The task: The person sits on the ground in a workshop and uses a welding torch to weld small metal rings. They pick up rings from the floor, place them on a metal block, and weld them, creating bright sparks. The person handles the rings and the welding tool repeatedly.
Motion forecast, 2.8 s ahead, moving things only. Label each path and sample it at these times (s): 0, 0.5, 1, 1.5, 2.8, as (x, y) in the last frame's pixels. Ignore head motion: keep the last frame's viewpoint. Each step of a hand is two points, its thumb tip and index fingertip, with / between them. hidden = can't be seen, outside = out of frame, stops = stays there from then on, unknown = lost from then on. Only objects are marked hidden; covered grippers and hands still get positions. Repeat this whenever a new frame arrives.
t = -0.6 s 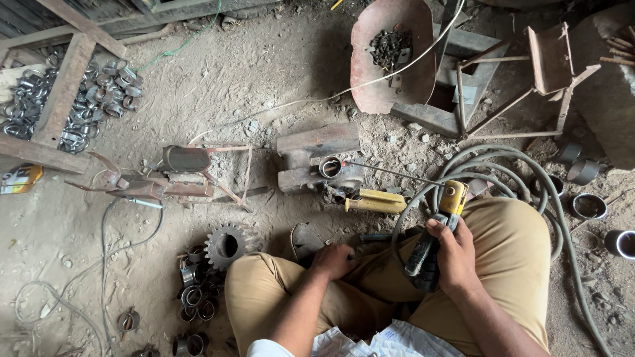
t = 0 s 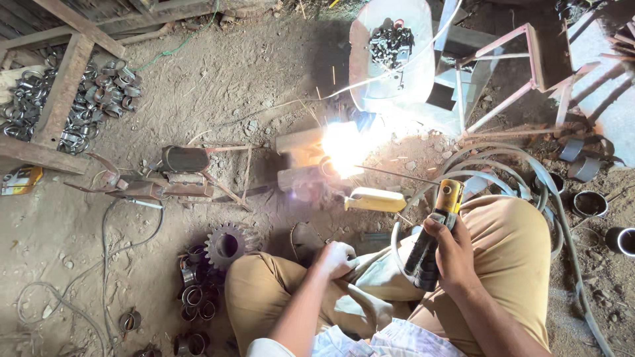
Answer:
yellow and black welding electrode holder with rod: (442, 219) (445, 220) (445, 221) (447, 221) (462, 215)
left hand: (361, 262)/(356, 258) (361, 261)/(355, 255) (357, 262)/(354, 256) (357, 262)/(354, 255) (337, 173)/(333, 167)
right hand: (431, 224)/(433, 218) (439, 222)/(440, 217) (436, 224)/(436, 217) (437, 223)/(437, 216) (454, 209)/(452, 202)

